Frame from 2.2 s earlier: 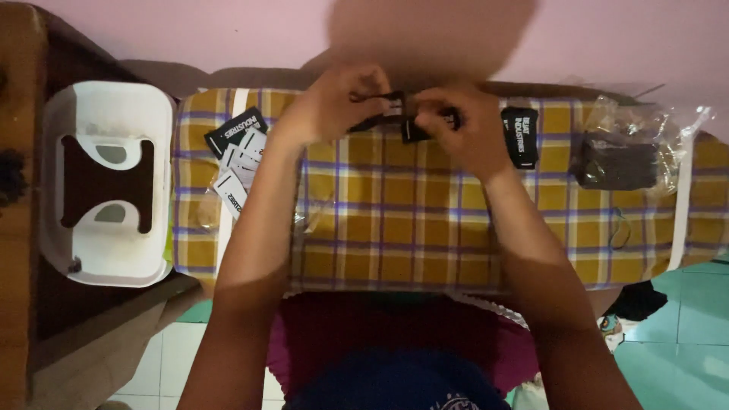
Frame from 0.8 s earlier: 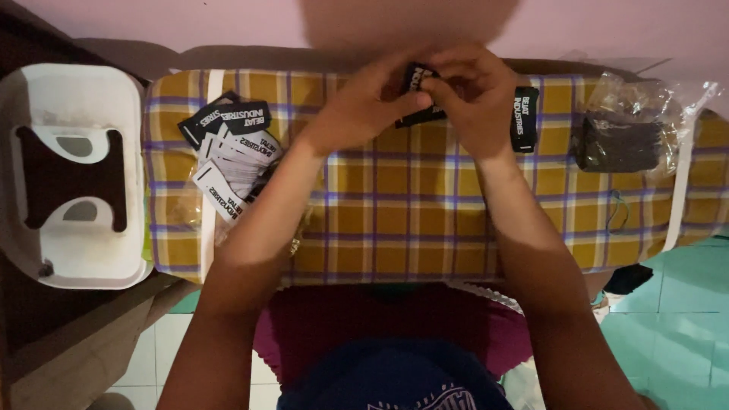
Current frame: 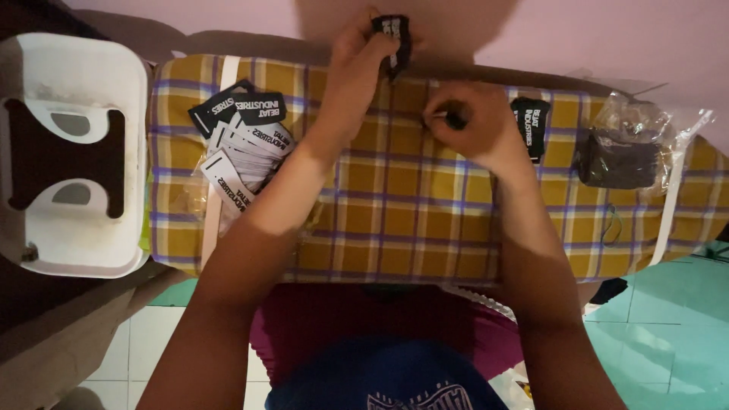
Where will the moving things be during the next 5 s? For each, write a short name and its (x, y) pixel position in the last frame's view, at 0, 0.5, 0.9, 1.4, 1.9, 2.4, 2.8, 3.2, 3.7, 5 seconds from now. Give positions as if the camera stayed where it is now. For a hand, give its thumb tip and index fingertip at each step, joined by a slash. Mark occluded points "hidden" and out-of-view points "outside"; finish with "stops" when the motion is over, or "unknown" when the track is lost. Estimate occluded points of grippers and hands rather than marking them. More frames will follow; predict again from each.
black Bejat Industries label: (393, 43) (413, 56) (419, 64) (405, 61) (413, 58) (428, 74) (425, 72) (426, 75) (411, 61) hidden
black Bejat Industries label: (453, 116) (440, 96) (454, 76) (430, 85) (452, 79) (441, 78) (434, 75) (438, 77) (451, 89) (423, 124)
left hand: (396, 39)/(404, 26) (406, 45)/(422, 44) (439, 82)/(448, 51) (428, 65)/(426, 56) (415, 47)/(437, 57) (415, 49)/(440, 71) (433, 67)/(445, 68) (426, 62)/(430, 82) (409, 48)/(419, 64) (404, 118)/(403, 71)
right hand: (431, 117)/(426, 117) (460, 78)/(464, 67) (474, 72)/(477, 65) (426, 97)/(435, 63) (465, 73)/(467, 71) (448, 80)/(453, 71) (451, 73)/(456, 73) (452, 75)/(458, 74) (456, 73)/(460, 69) (447, 105)/(445, 91)

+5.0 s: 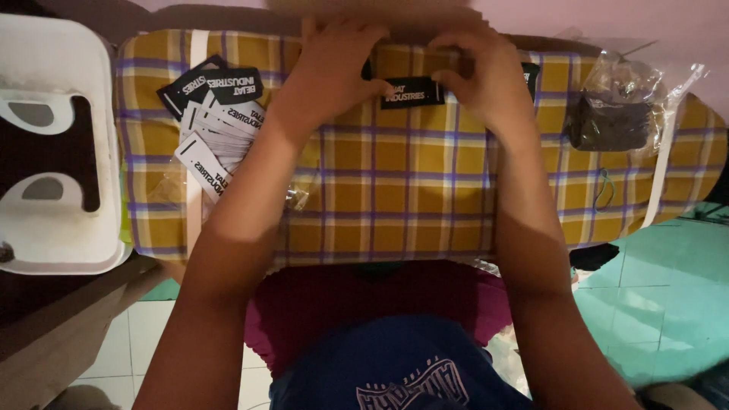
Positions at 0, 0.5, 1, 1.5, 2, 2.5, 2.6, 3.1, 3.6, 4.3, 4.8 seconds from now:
black Bejat Industries label: hidden hidden hidden hidden (347, 68) (362, 44) (369, 42) (378, 42) (337, 89) hidden hidden
black Bejat Industries label: hidden hidden hidden hidden hidden hidden hidden (419, 51) (451, 60) (419, 78) (414, 81)
left hand: (391, 87)/(387, 36) (393, 93)/(384, 81) (389, 84)/(376, 94) (386, 93)/(380, 67) (347, 69)/(328, 57) (370, 50)/(361, 20) (379, 52)/(370, 17) (383, 31)/(375, 46) (377, 67)/(357, 28) (401, 75)/(394, 72) (386, 73)/(387, 77)
right hand: (434, 70)/(432, 54) (436, 92)/(436, 76) (435, 84)/(437, 85) (436, 93)/(437, 73) (418, 75)/(419, 72) (405, 71)/(408, 71) (402, 72)/(408, 64) (429, 54)/(436, 60) (456, 42)/(441, 40) (398, 74)/(395, 70) (412, 79)/(412, 69)

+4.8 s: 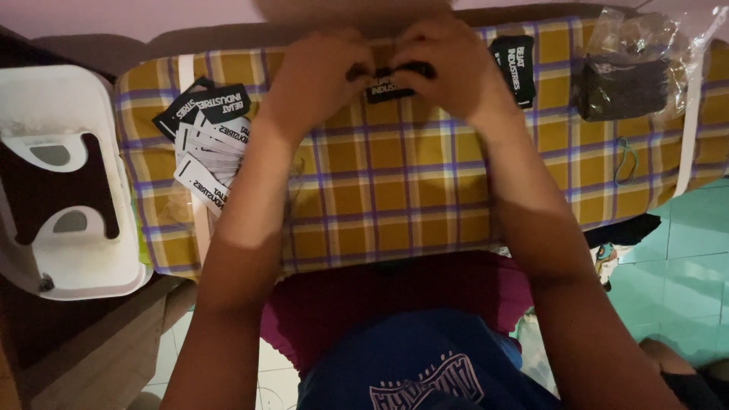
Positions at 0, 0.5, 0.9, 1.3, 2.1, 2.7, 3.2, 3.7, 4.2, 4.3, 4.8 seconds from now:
black Bejat Industries label: (393, 92) (393, 92) (399, 86) (408, 91) (444, 198) (432, 190) (438, 179) (431, 192) (429, 187) (430, 187) (422, 186)
left hand: (368, 73)/(370, 77) (383, 96)/(367, 80) (379, 95)/(367, 80) (386, 86)/(370, 73) (401, 145)/(374, 173) (448, 246)/(410, 177) (431, 200)/(431, 173) (432, 197)/(438, 180) (437, 197)/(435, 184) (439, 199)/(437, 188) (425, 228)/(411, 179)
right hand: (395, 75)/(395, 65) (415, 72)/(409, 55) (412, 87)/(409, 62) (398, 94)/(391, 76) (421, 206)/(426, 155) (411, 217)/(424, 156) (454, 181)/(461, 160) (453, 184)/(453, 183) (467, 188)/(451, 189) (466, 188)/(451, 184) (421, 216)/(415, 178)

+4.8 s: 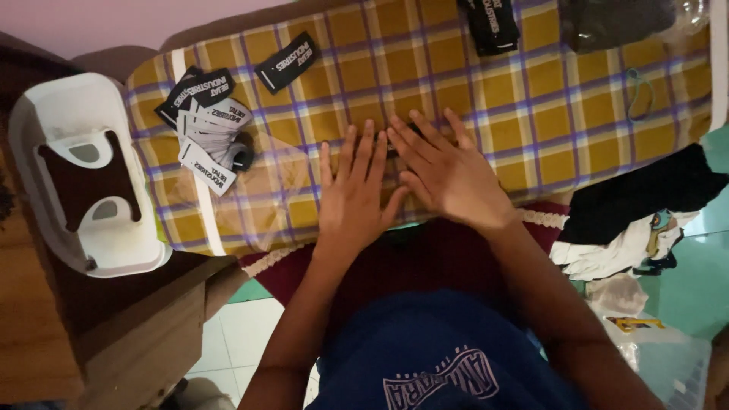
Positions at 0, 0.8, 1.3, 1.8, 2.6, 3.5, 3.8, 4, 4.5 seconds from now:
black Bejat Industries label: (288, 61) (288, 61) (288, 61) (288, 61) (288, 61) (288, 61) (292, 64) (315, 76) (322, 90)
left hand: (407, 184)/(383, 133) (403, 188)/(370, 126) (399, 182)/(371, 125) (399, 182)/(374, 128) (399, 182)/(375, 129) (388, 163)/(333, 104) (369, 115)/(301, 74) (366, 121)/(329, 80) (342, 116)/(340, 119)
right hand: (399, 170)/(385, 130) (408, 181)/(402, 130) (402, 194)/(408, 138) (392, 207)/(401, 145) (399, 178)/(391, 135) (398, 177)/(397, 130) stops

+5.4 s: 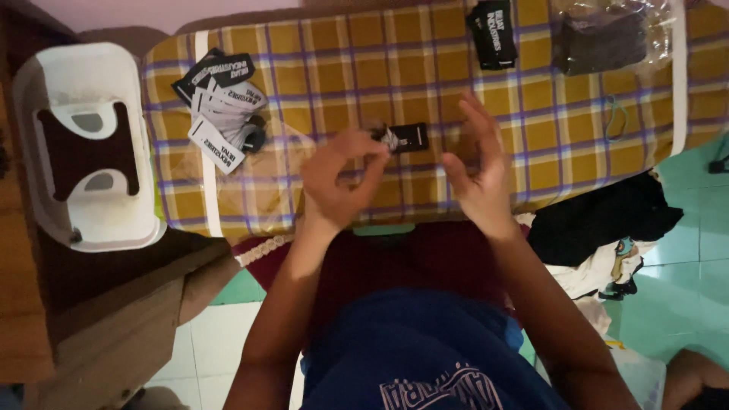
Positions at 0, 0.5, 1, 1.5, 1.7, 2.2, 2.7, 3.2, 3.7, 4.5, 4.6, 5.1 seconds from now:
black Bejat Industries label: (385, 139) (408, 159) (404, 148) (396, 136) stops
left hand: (388, 152)/(388, 147) (391, 173)/(394, 154) (382, 150)/(383, 140) (377, 138)/(377, 134) (375, 137)/(376, 135) (373, 135)/(373, 133) (393, 149)/(392, 121) (400, 161)/(391, 125) (404, 182)/(382, 124) (399, 178)/(378, 129) stops
right hand: (440, 154)/(458, 99) (414, 162)/(418, 123) (420, 142)/(426, 125) (419, 128)/(427, 123) (417, 129)/(423, 128) (416, 125)/(420, 126) (400, 141)/(397, 126) (395, 152)/(394, 124) (405, 164)/(414, 119) (398, 172)/(405, 130) (400, 170)/(407, 129) (436, 144)/(454, 75)

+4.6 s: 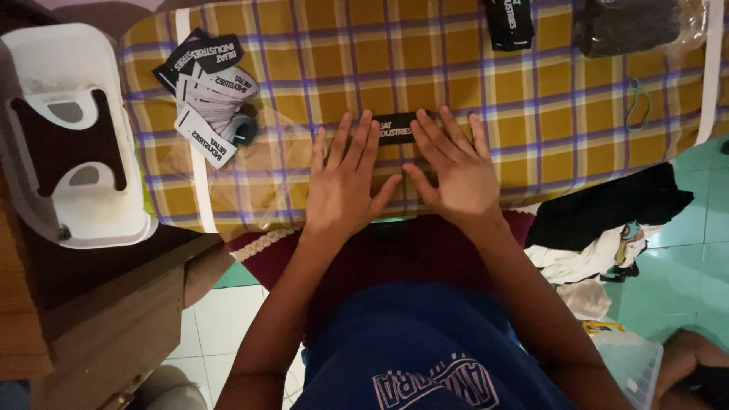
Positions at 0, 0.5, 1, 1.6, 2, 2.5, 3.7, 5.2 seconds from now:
black Bejat Industries label: (394, 129) (394, 129) (394, 129) (394, 129) (394, 129) (400, 128) (397, 124) (393, 51)
left hand: (401, 174)/(377, 121) (399, 173)/(376, 119) (398, 173)/(377, 121) (399, 173)/(376, 121) (399, 174)/(379, 121) (398, 174)/(380, 119) (390, 175)/(391, 148) (386, 119)/(386, 81)
right hand: (403, 164)/(410, 121) (443, 143)/(464, 65) (416, 66)/(388, 45) (451, 63)/(428, 103) (475, 82)/(468, 102) (401, 144)/(403, 101) (405, 169)/(405, 148) (399, 107)/(403, 82)

